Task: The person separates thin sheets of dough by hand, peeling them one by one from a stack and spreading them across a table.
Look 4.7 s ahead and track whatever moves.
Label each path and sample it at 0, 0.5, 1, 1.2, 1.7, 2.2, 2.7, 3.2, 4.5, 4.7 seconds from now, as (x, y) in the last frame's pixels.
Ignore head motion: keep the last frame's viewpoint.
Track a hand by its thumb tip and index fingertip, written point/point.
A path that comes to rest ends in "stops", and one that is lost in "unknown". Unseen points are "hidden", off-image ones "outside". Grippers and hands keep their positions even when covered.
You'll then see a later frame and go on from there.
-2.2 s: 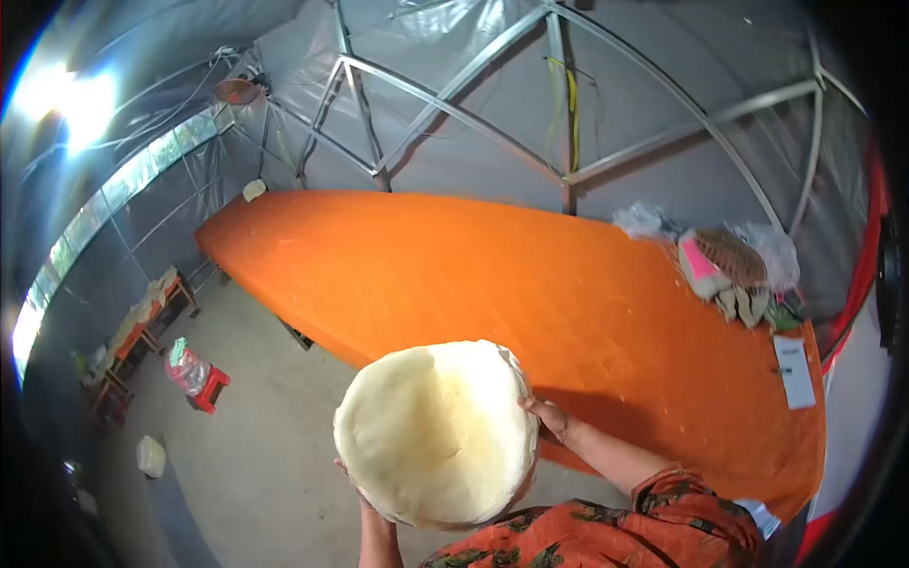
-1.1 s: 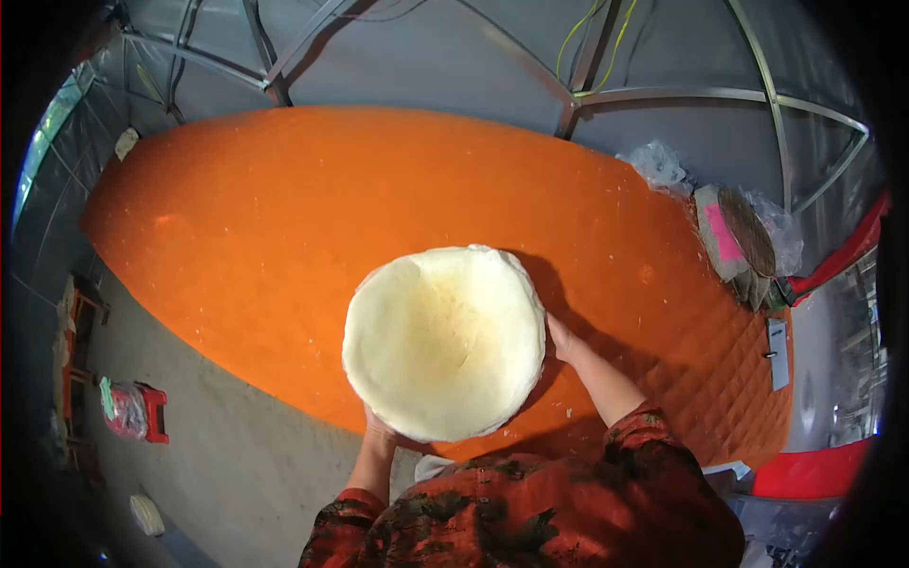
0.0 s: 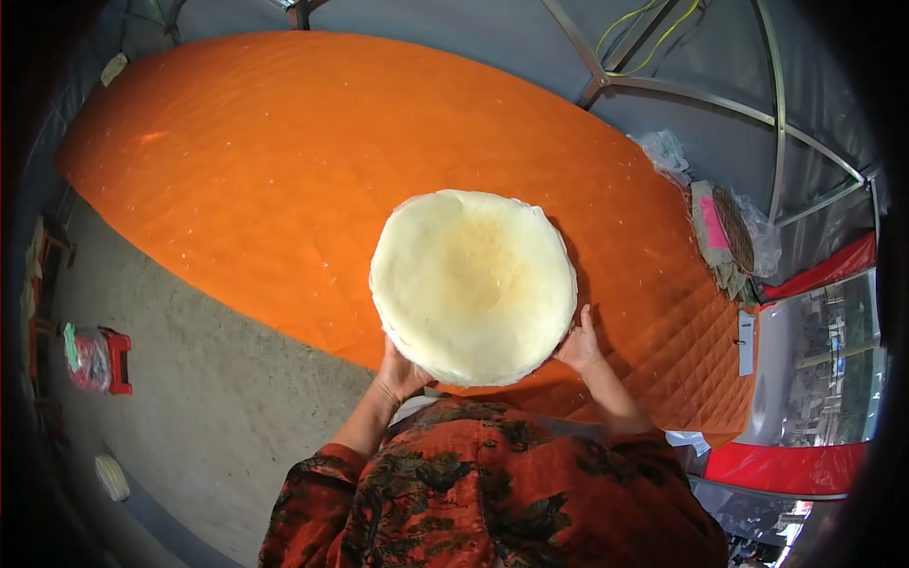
left hand: (386, 322)/(438, 322) (397, 330)/(446, 329) (401, 327)/(456, 328) (399, 334)/(451, 336) (403, 348)/(452, 348) (417, 356)/(463, 356) (405, 371)/(453, 361) (394, 374)/(435, 361) (441, 370)/(436, 353) (444, 366)/(446, 351)
right hand: (585, 304)/(546, 306) (580, 320)/(541, 312) (567, 347)/(525, 337) (554, 351)/(516, 348) (516, 385)/(510, 376) (522, 391)/(517, 386) (637, 521)/(625, 526) (512, 398)/(509, 362) (472, 365)/(463, 351) (469, 353)/(467, 345)

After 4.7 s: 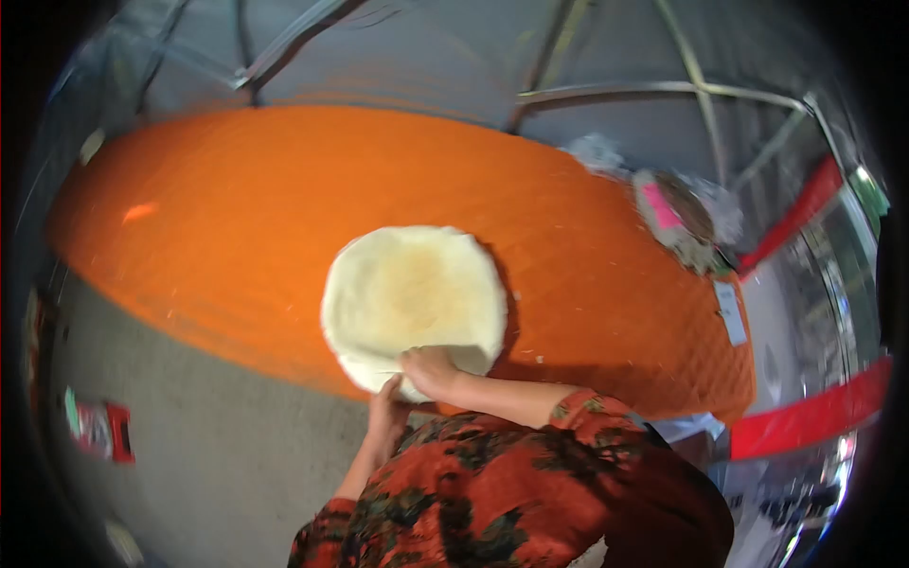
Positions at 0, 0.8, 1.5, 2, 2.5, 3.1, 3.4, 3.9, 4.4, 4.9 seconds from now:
stack of dough sheets: (413, 312) (420, 314) (407, 317) (417, 305) (420, 304) (407, 306) (398, 308) (410, 306) (355, 288) (217, 269)
thin round dough sheet: (415, 295) (586, 291) stops
thin round dough sheet: hidden hidden (413, 302) (467, 187) (508, 196) stops
left hand: (396, 379)/(399, 367) (361, 379)/(390, 370) (387, 380)/(395, 372) (380, 372)/(392, 367) (380, 371)/(393, 366) (336, 362)/(373, 349) (332, 354)/(367, 344) (371, 351)/(357, 334) (291, 293)/(292, 272) (168, 265)/(182, 266)
right hand: (415, 362)/(413, 356) (563, 347)/(565, 338) (421, 367)/(411, 356) (517, 146)/(513, 148) (458, 315)/(455, 296) (416, 326)/(410, 319) (416, 364)/(407, 352) (492, 356)/(483, 368) (390, 352)/(387, 356) (205, 330)/(219, 342)

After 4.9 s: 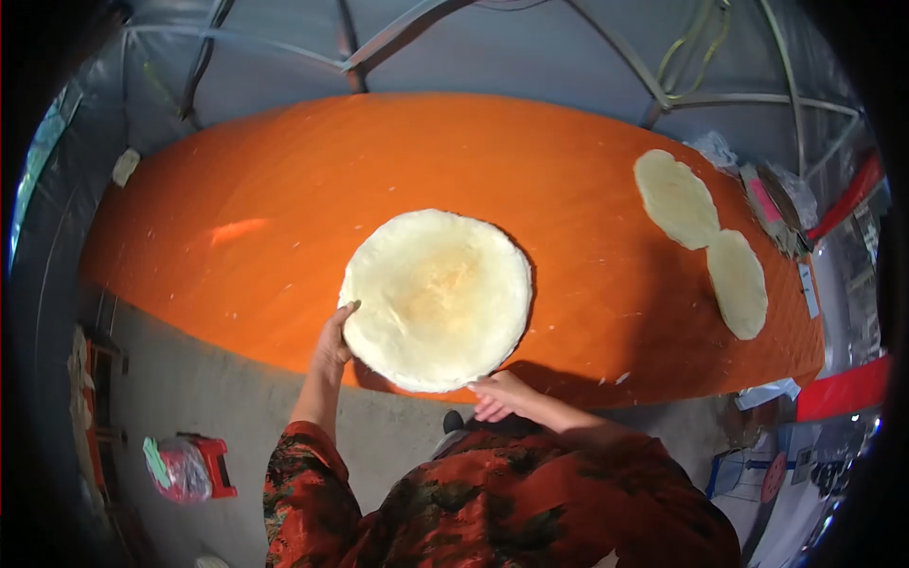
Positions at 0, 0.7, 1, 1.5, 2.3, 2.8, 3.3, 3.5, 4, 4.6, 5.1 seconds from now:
stack of dough sheets: (435, 300) (415, 302) (417, 302) (425, 300) (432, 299) (359, 291) (334, 299) (339, 299) (355, 313) (361, 297) (256, 304)
thin round dough sheet: hidden hidden hidden (433, 284) (615, 275) stops
thin round dough sheet: hidden hidden hidden hidden hidden hidden (399, 290) (398, 289) (413, 249) (502, 181) (502, 181)
left hand: (353, 304)/(367, 300) (359, 359)/(365, 342) (370, 356)/(370, 339) (374, 353)/(374, 339) (377, 348)/(387, 341) (300, 302)/(314, 299) (282, 334)/(296, 318) (292, 342)/(299, 319) (309, 341)/(308, 324) (307, 335)/(318, 328) (211, 310)/(227, 309)
right hand: (471, 385)/(476, 390) (384, 362)/(384, 330) (379, 369)/(380, 335) (394, 346)/(394, 337) (614, 334)/(621, 326) (326, 370)/(326, 317) (320, 354)/(325, 340) (322, 350)/(326, 339) (385, 213)/(384, 214) (333, 348)/(335, 304) (226, 346)/(225, 316)

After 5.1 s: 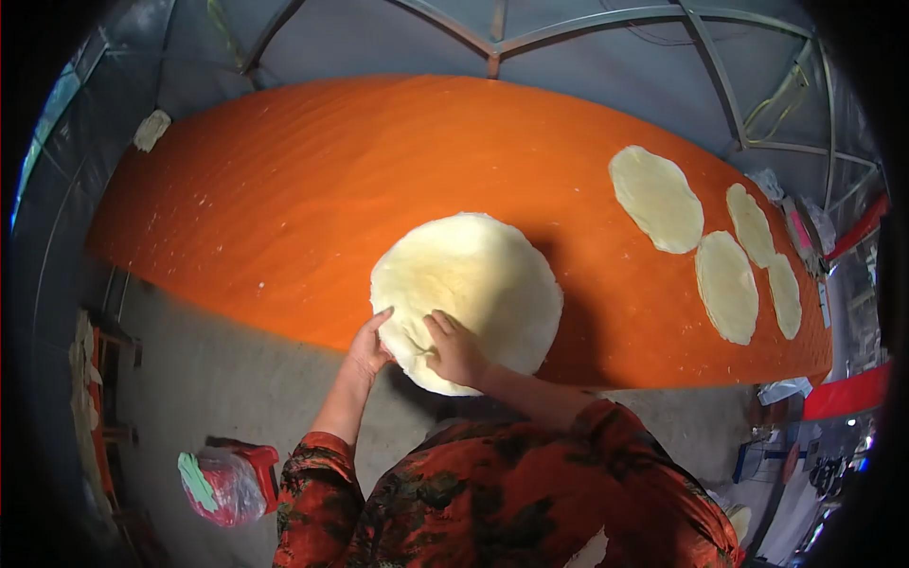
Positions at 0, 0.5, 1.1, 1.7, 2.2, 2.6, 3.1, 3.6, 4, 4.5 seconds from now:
stack of dough sheets: (466, 302) (449, 304) (457, 303) (464, 301) (467, 301) (468, 302) (462, 306) (456, 294) (346, 265) (345, 268)
thin round dough sheet: hidden hidden hidden (464, 289) (473, 285) (481, 284) (615, 282) (616, 294) (603, 290) (631, 303)
left hand: (388, 310)/(403, 308) (357, 313)/(391, 302) (386, 335)/(396, 314) (400, 338)/(397, 315) (402, 333)/(396, 318) (399, 334)/(397, 320) (394, 335)/(396, 323) (378, 314)/(386, 300) (279, 253)/(288, 249) (280, 257)/(291, 256)
right hand: (429, 360)/(429, 319) (412, 355)/(414, 333) (409, 351)/(416, 340) (414, 340)/(422, 338) (411, 327)/(417, 321) (425, 307)/(430, 316) (681, 288)/(672, 289) (559, 308)/(564, 291) (495, 296)/(501, 281) (663, 343)/(664, 345)

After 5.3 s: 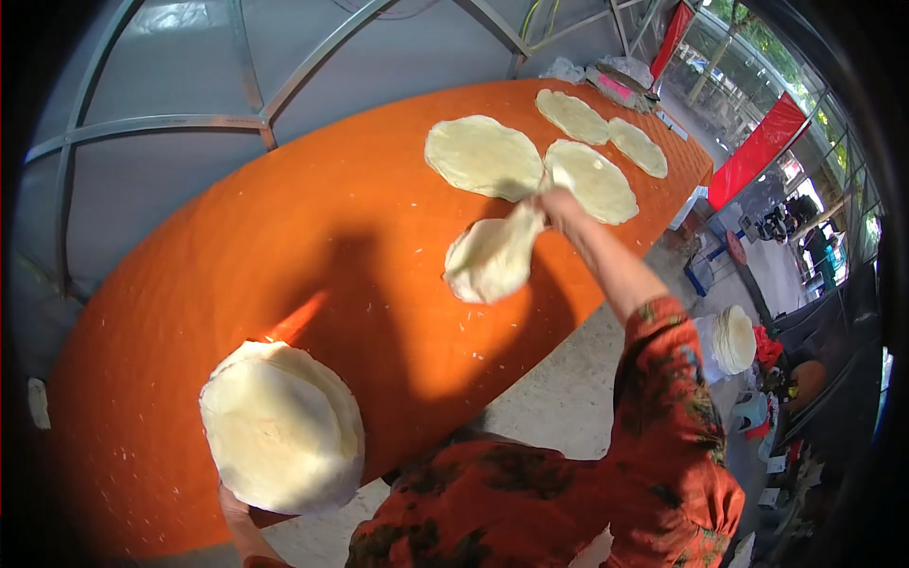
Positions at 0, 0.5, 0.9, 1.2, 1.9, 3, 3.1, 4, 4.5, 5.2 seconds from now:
stack of dough sheets: (281, 427) (283, 428) (284, 426) (283, 427) (266, 447) (244, 460) (254, 450) (269, 437) (200, 484) (199, 487)
thin round dough sheet: (494, 256) (506, 222) (502, 271) stops
thin round dough sheet: hidden hidden hidden hidden (282, 393) (281, 414) (282, 413) (334, 209) stops
left hand: (224, 466)/(232, 456) (229, 467)/(229, 458) (228, 468)/(231, 459) (228, 470)/(229, 460) (227, 475)/(228, 462) (249, 507)/(236, 483) (255, 502)/(238, 480) (258, 496)/(264, 482) (176, 509)/(186, 496) (195, 517)/(195, 501)
right hand: (531, 204)/(532, 199) (564, 256)/(564, 249) (539, 292)/(545, 291) (401, 313)/(406, 292) (261, 445)/(263, 441) (263, 498)/(250, 478) (262, 499)/(250, 481) (283, 472)/(257, 443) (208, 534)/(192, 499) (211, 522)/(205, 508)

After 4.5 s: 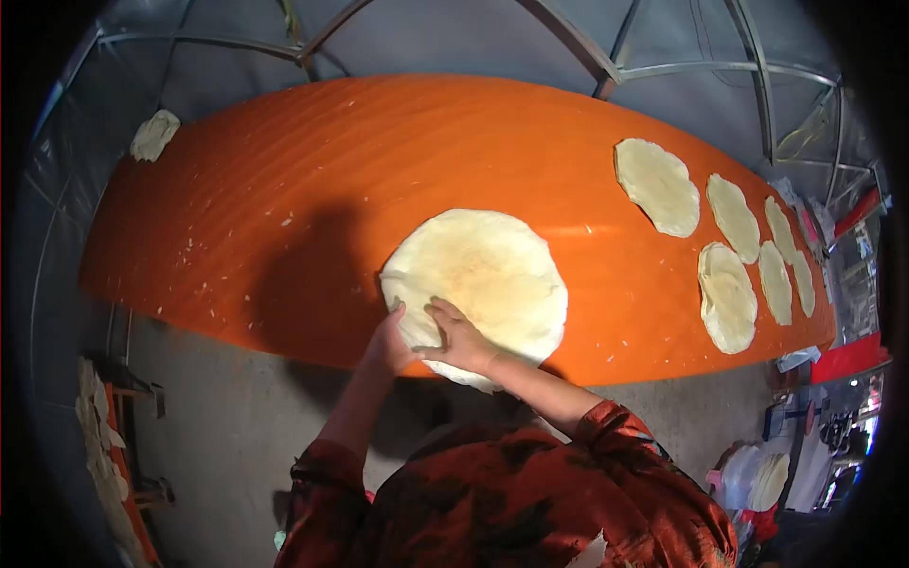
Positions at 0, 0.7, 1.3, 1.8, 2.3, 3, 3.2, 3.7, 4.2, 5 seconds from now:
stack of dough sheets: (476, 297) (470, 299) (483, 295) (473, 300) (424, 265) (342, 267) (356, 271) (365, 272) (330, 254) (268, 272)
thin round dough sheet: hidden (474, 285) (484, 283) (635, 252) (617, 248) stops
thin round dough sheet: hidden hidden hidden hidden hidden (395, 267) (397, 268) (520, 115) (523, 122) (523, 122)
left hand: (403, 304)/(422, 299) (423, 327)/(426, 310) (431, 340)/(430, 315) (403, 340)/(411, 331) (357, 280)/(366, 273) (302, 311)/(309, 291) (313, 320)/(317, 299) (303, 319)/(317, 307) (277, 303)/(294, 277) (237, 297)/(250, 288)
right hand: (423, 354)/(432, 306) (439, 342)/(436, 324) (453, 327)/(452, 315) (684, 282)/(689, 278) (392, 339)/(405, 285) (336, 327)/(338, 309) (349, 317)/(351, 309) (516, 81)/(539, 55) (282, 322)/(300, 274) (242, 305)/(254, 286)

